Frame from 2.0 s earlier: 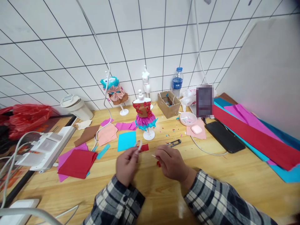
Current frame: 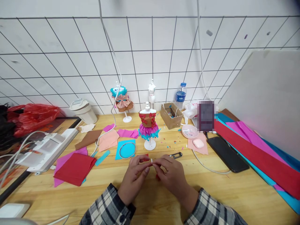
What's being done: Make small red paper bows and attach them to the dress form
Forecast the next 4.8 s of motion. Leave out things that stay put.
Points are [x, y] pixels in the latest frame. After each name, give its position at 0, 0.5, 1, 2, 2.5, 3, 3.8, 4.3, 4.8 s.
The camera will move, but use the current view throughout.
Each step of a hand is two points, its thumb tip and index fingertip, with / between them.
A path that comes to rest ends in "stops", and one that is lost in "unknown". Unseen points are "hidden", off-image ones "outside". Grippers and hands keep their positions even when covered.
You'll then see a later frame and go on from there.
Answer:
small piece of white tape: [151, 161] [148, 164] [148, 166] [148, 167] [150, 168] [149, 168] [150, 168] [154, 169] [150, 169]
left hand: [150, 168]/[155, 163] [148, 167]/[149, 169] [147, 167]/[152, 169] [147, 168]/[151, 169] [148, 169]/[150, 172] [149, 168]/[149, 171] [150, 169]/[151, 171] [152, 171]/[155, 172] [147, 171]/[152, 172]
right hand: [155, 165]/[153, 165] [153, 170]/[147, 167] [153, 170]/[148, 168] [153, 170]/[148, 167] [153, 168]/[150, 168] [153, 172]/[147, 168] [153, 172]/[150, 168] [155, 166]/[155, 168] [187, 135]/[190, 134]

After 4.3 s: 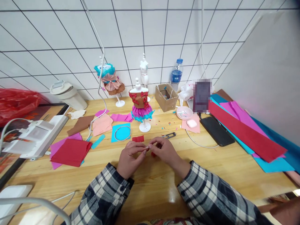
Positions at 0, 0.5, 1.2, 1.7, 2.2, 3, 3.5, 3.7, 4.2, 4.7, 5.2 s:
small piece of white tape: [148, 148] [144, 148] [143, 145] [145, 147] [146, 148] [141, 144] [144, 148] [146, 147] hidden hidden hidden
left hand: [146, 150]/[149, 150] [141, 150]/[146, 151] [140, 147]/[144, 144] [143, 151]/[147, 149] [144, 151]/[147, 151] [142, 146]/[144, 145] [143, 151]/[147, 147] [145, 153]/[148, 147] [147, 154]/[148, 154] [146, 150]/[145, 154] [153, 156]/[157, 156]
right hand: [149, 146]/[149, 147] [179, 113]/[183, 112] [164, 115]/[160, 112] [147, 145]/[144, 146] [147, 147]/[147, 147] [147, 150]/[140, 145] [147, 148]/[144, 146] [148, 146]/[146, 146] [151, 142]/[150, 143] [155, 159]/[159, 133] [171, 136]/[161, 133]

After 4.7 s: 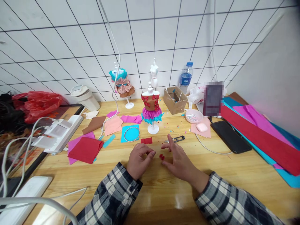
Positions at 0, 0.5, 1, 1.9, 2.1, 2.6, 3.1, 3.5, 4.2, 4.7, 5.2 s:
small red paper bow: [162, 157] [163, 158] [160, 152] [156, 148] [153, 147] [155, 149] [155, 149] [154, 150] [156, 148] [158, 150] [156, 151]
left hand: [155, 151]/[154, 155] [161, 159]/[166, 159] [160, 151]/[161, 155] [156, 149]/[155, 150] [153, 147]/[152, 149] [155, 148]/[154, 151] [155, 149]/[154, 151] [155, 150]/[155, 152] [155, 149]/[155, 151] [158, 152]/[159, 152] [157, 150]/[158, 153]
right hand: [164, 162]/[169, 136] [181, 139]/[170, 135] [163, 157]/[166, 135] [157, 150]/[161, 132] [159, 148]/[157, 143] [158, 149]/[156, 149] [158, 150]/[154, 149] [158, 151]/[155, 150] [160, 151]/[157, 149] [161, 151]/[160, 148] [161, 152]/[158, 152]

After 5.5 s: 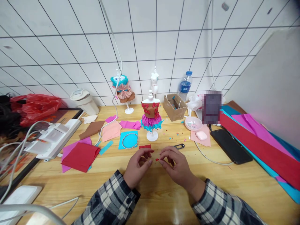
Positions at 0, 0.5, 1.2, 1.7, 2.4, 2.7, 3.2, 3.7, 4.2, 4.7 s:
small red paper bow: [157, 159] [156, 159] [156, 159] [157, 159] [157, 159] [156, 159] [157, 155] [154, 131] [159, 121] [164, 121]
mini dress form with red bows and magenta skirt: [151, 116] [151, 116] [151, 116] [151, 116] [151, 116] [151, 116] [151, 116] [150, 116] [156, 117] [159, 119]
left hand: [154, 159]/[154, 153] [156, 161]/[156, 163] [157, 162]/[156, 165] [156, 161]/[155, 163] [157, 161]/[157, 163] [156, 159]/[155, 162] [153, 155]/[154, 155] [154, 132]/[154, 133] [154, 137]/[154, 141] [153, 138]/[153, 140]
right hand: [160, 161]/[160, 160] [159, 159]/[159, 159] [158, 161]/[157, 159] [159, 159]/[159, 160] [159, 159]/[159, 161] [158, 159]/[158, 160] [158, 155]/[159, 157] [157, 134]/[157, 133] [162, 122]/[162, 124] [166, 118]/[167, 121]

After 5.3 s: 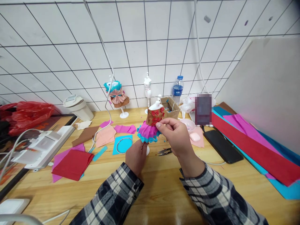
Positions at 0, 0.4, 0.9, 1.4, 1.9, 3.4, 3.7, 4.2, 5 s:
small red paper bow: [155, 124] [156, 123] [152, 123] [151, 122] [143, 119] [156, 122] [157, 124] [158, 122] [161, 122]
mini dress form with red bows and magenta skirt: [152, 124] [152, 125] [151, 123] [149, 124] [139, 121] [152, 126] [153, 127] stops
left hand: [146, 143]/[147, 145] [147, 143]/[148, 146] [148, 143]/[149, 147] [148, 143]/[150, 147] [146, 142]/[149, 142] [150, 146]/[151, 150] stops
right hand: [157, 124]/[158, 127] [159, 124]/[165, 128] [163, 131]/[153, 124] [164, 131]/[153, 123] [166, 129]/[156, 121] [161, 122]/[161, 121] [160, 125]/[160, 126] [162, 123]/[162, 124] [164, 123]/[164, 125]

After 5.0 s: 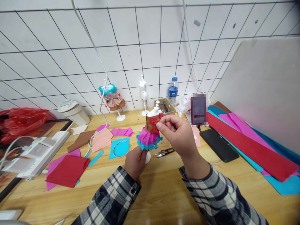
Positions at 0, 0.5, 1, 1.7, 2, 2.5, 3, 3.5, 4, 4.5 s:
mini dress form with red bows and magenta skirt: [151, 130] [153, 129] [144, 126] [146, 125] [147, 127] [149, 128] [151, 129] [147, 127] [151, 127] [143, 127]
right hand: [158, 125]/[159, 126] [159, 123]/[169, 124] [157, 124]/[156, 126] [149, 132]/[149, 131] [156, 126]/[154, 126] [156, 125]/[156, 127] [157, 125]/[161, 130] [158, 129]/[153, 119] [158, 128]/[153, 119] [151, 135]/[144, 125]

